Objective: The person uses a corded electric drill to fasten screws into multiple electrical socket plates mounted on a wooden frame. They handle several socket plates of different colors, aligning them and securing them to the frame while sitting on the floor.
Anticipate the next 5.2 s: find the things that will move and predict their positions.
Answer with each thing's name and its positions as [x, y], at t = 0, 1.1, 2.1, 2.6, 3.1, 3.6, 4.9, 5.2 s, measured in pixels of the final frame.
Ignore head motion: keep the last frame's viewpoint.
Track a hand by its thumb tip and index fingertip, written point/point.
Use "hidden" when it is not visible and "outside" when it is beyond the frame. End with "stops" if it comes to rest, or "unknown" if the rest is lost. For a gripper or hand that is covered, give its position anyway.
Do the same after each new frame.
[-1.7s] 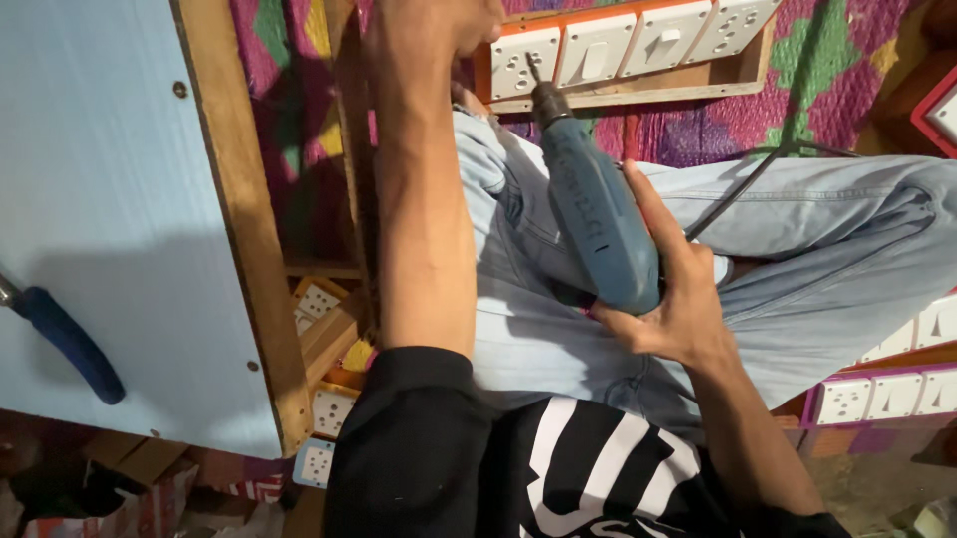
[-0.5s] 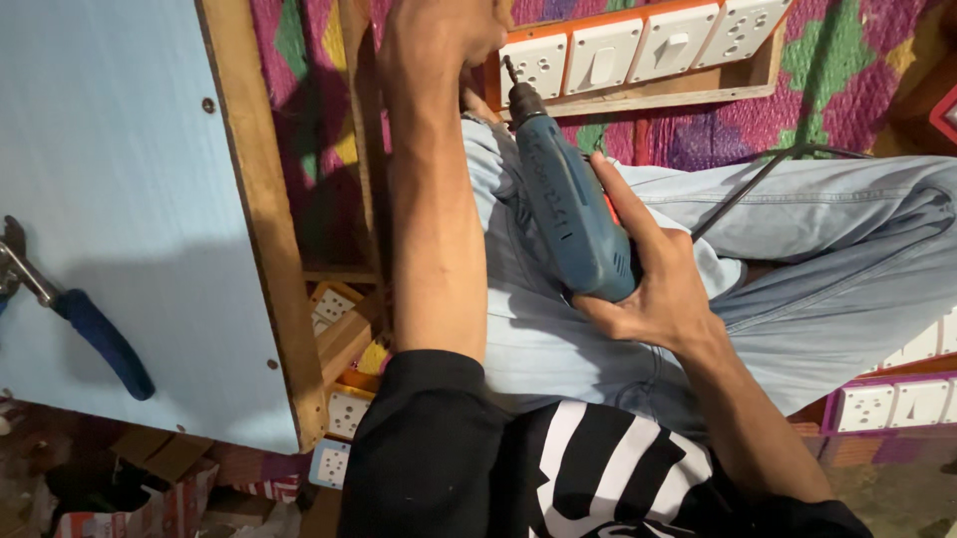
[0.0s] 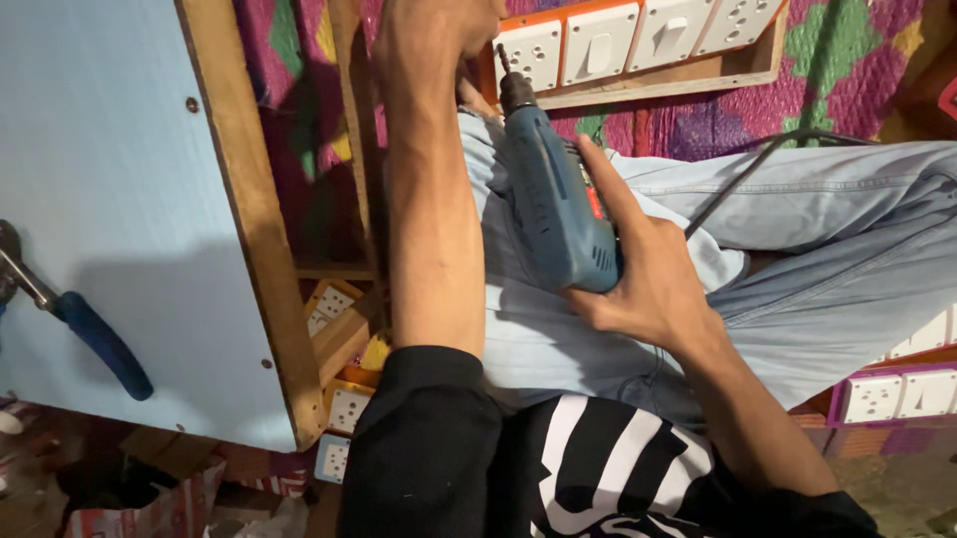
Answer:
blue corded electric drill: [553, 194] [553, 199] [549, 193] [654, 203] [897, 253] [760, 261] [846, 232] [855, 250]
orange switchboard plate with white sockets: [634, 40] [627, 52] hidden hidden outside outside outside outside
right hand: [573, 288]/[592, 134] [573, 291]/[593, 132] [565, 285]/[583, 131] [647, 304]/[693, 159] [803, 361]/[794, 283] [730, 376]/[700, 321] [766, 317]/[934, 174] [764, 312]/[932, 174]

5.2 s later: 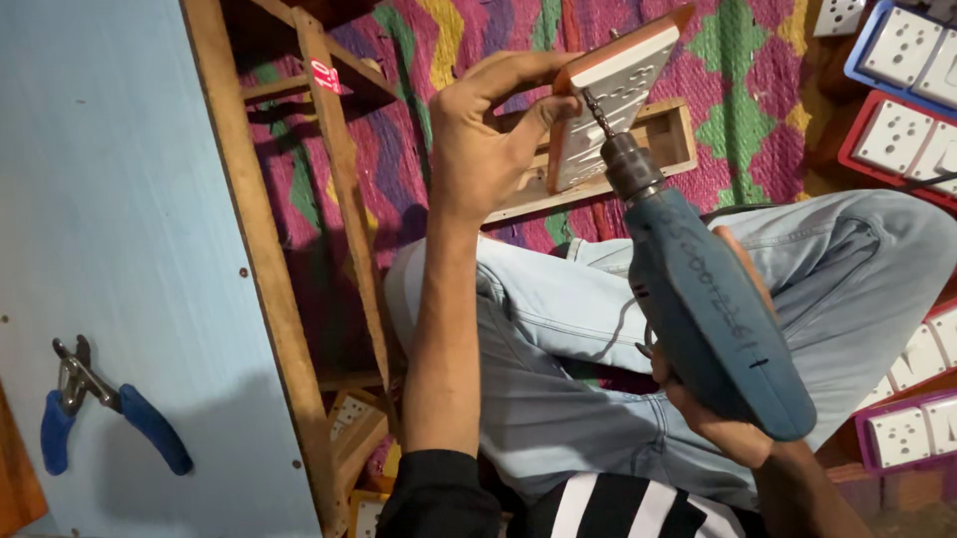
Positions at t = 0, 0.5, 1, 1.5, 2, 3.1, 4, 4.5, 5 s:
blue corded electric drill: [709, 303] [708, 308] [704, 317] [711, 328] [676, 308] [663, 317] [675, 318] [674, 314] [669, 310]
orange switchboard plate with white sockets: [610, 102] [610, 105] [606, 109] [609, 114] [587, 122] [599, 111] [597, 115] stops
left hand: [577, 100]/[571, 58] [574, 106]/[567, 67] [572, 112]/[569, 81] [570, 123]/[567, 91] [558, 145]/[543, 104] [554, 142]/[545, 125] [550, 149]/[549, 124] stops
right hand: [661, 365]/[739, 239] [664, 388]/[703, 274] [680, 405]/[745, 250] [671, 394]/[721, 295] [647, 382]/[646, 347] [636, 369]/[664, 294] [643, 388]/[642, 366] [650, 390]/[662, 295] [638, 368]/[664, 272]

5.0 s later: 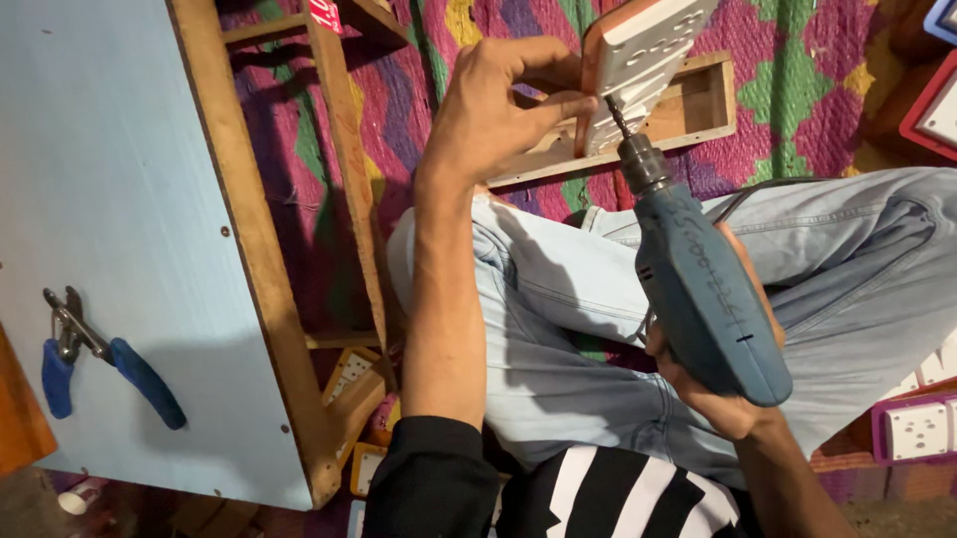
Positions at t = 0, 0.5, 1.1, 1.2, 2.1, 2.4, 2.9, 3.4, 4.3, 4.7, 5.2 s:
blue corded electric drill: [706, 288] [690, 266] [703, 253] [706, 253] [709, 243] [705, 235] [714, 226] [678, 235] [691, 234] [693, 236] [718, 239]
orange switchboard plate with white sockets: [640, 63] [613, 68] [612, 73] [617, 74] [616, 55] [610, 55] [591, 60] [588, 72] [576, 81] [586, 76] [563, 73]
left hand: [589, 105]/[586, 68] [576, 102]/[564, 73] [574, 105]/[571, 80] [577, 105]/[574, 74] [586, 107]/[576, 83] [581, 97]/[564, 69] [577, 118]/[540, 65] [571, 119]/[524, 59] [565, 121]/[511, 67] [570, 124]/[514, 63] [568, 139]/[538, 117]
right hand: [664, 349]/[705, 246] [661, 350]/[700, 231] [685, 350]/[664, 307] [691, 348]/[666, 308] [704, 340]/[677, 292] [704, 332]/[678, 293] [721, 310]/[683, 256] [662, 304]/[686, 226] [683, 305]/[669, 268] [686, 306]/[672, 265] [713, 313]/[692, 255]

